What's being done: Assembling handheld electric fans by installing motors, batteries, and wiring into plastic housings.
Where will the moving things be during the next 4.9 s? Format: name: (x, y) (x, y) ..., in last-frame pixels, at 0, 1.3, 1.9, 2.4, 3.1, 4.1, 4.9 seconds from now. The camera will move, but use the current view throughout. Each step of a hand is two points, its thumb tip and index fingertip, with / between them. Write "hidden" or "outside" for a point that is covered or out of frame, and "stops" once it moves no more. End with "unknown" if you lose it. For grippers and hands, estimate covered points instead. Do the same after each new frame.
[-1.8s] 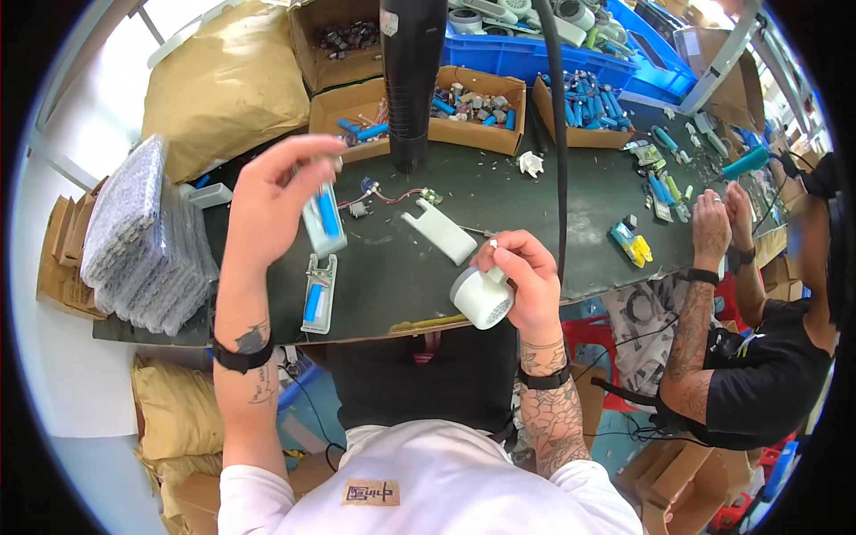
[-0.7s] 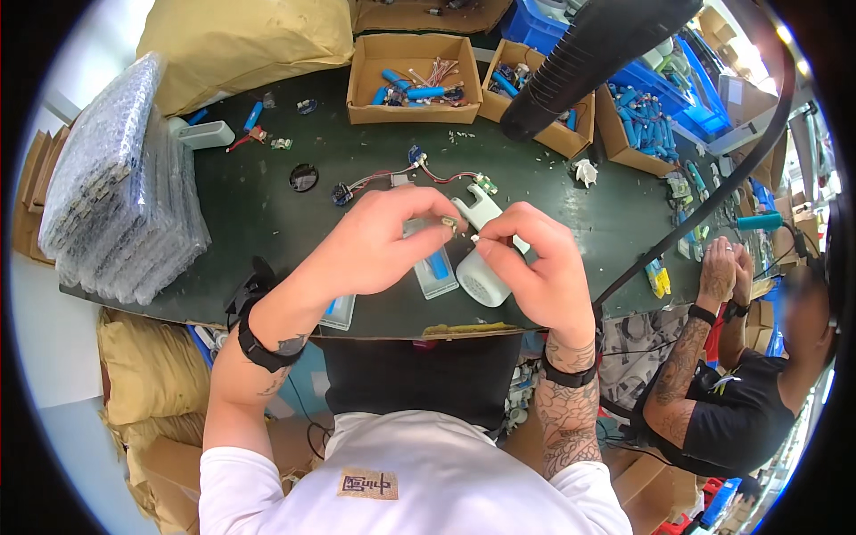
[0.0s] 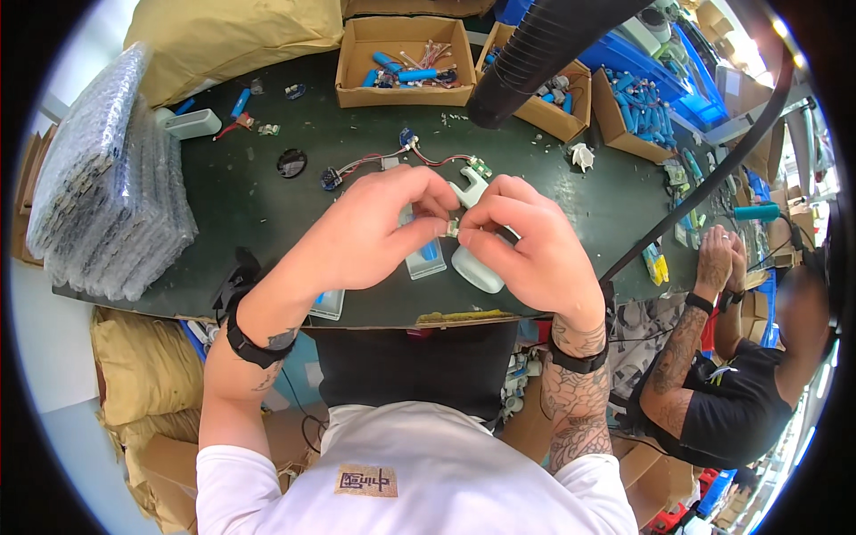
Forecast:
round white fan head with grey rim: (479, 266) (475, 243) (448, 226) (449, 227) (454, 242) stops
fan handle housing with blue battery and wiring: (424, 253) (415, 243) (402, 237) (402, 237) (403, 254) stops
left hand: (442, 225)/(449, 215) (428, 206)/(437, 193) (420, 204)/(427, 190) (418, 205)/(431, 172) (422, 218)/(445, 185) (424, 217)/(441, 177) (420, 216)/(436, 177)
right hand: (471, 241)/(470, 233) (465, 208)/(465, 204) (456, 199)/(454, 186) (457, 202)/(461, 190) (460, 224)/(462, 215) (463, 215)/(459, 207) (459, 212)/(459, 208)

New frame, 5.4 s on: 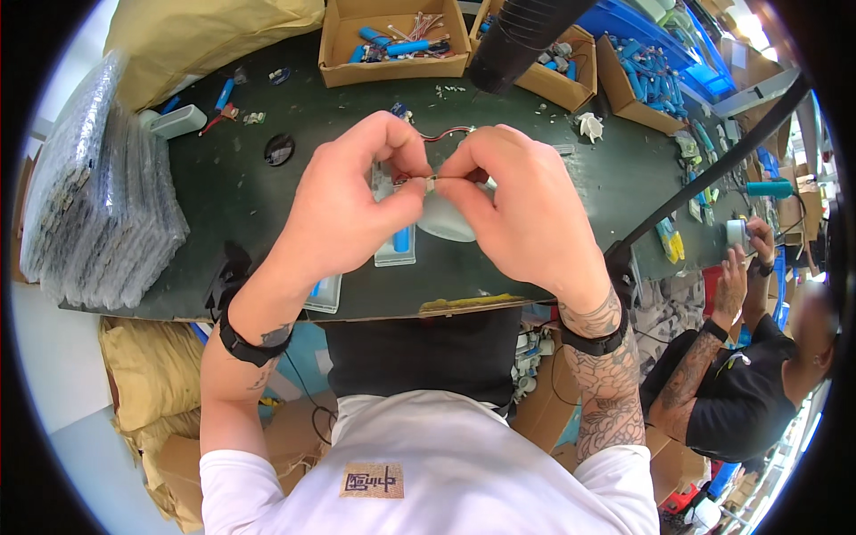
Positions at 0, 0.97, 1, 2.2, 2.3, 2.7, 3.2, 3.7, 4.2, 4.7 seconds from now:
round white fan head with grey rim: (448, 219) (453, 221) (455, 221) (506, 222) (511, 225) (521, 215) (517, 236) (520, 239) (534, 243) (539, 242)
fan handle housing with blue battery and wiring: (396, 238) (408, 236) (410, 236) (420, 234) (422, 236) (428, 243) (429, 250) (429, 252) (424, 279) (420, 283)
left hand: (413, 189)/(414, 162) (417, 204)/(428, 173) (419, 205)/(429, 175) (430, 225)/(446, 205) (428, 228)/(444, 209) (425, 238)/(446, 215) (418, 237)/(439, 213) (414, 239)/(437, 214) (426, 244)/(442, 223) (427, 250)/(439, 231)
right hand: (455, 183)/(461, 187) (450, 189)/(451, 177) (449, 191)/(450, 177) (479, 239)/(525, 184) (484, 239)/(531, 188) (465, 274)/(529, 190) (482, 259)/(550, 186) (487, 254)/(548, 196) (501, 263)/(541, 237) (502, 262)/(581, 227)

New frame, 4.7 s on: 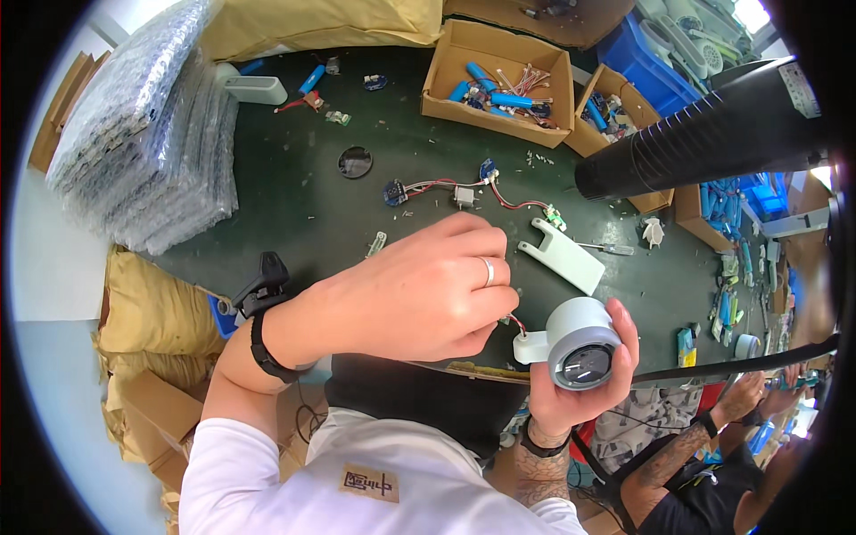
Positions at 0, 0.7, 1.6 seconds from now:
round white fan head with grey rim: (580, 344) (574, 336) (629, 496)
fan handle housing with blue battery and wiring: (464, 349) (457, 352) (542, 468)
left hand: (479, 319)/(498, 309) (478, 312)/(502, 303) (409, 313)/(400, 240)
right hand: (539, 346)/(624, 347) (541, 342)/(616, 320) (625, 514)/(670, 461)

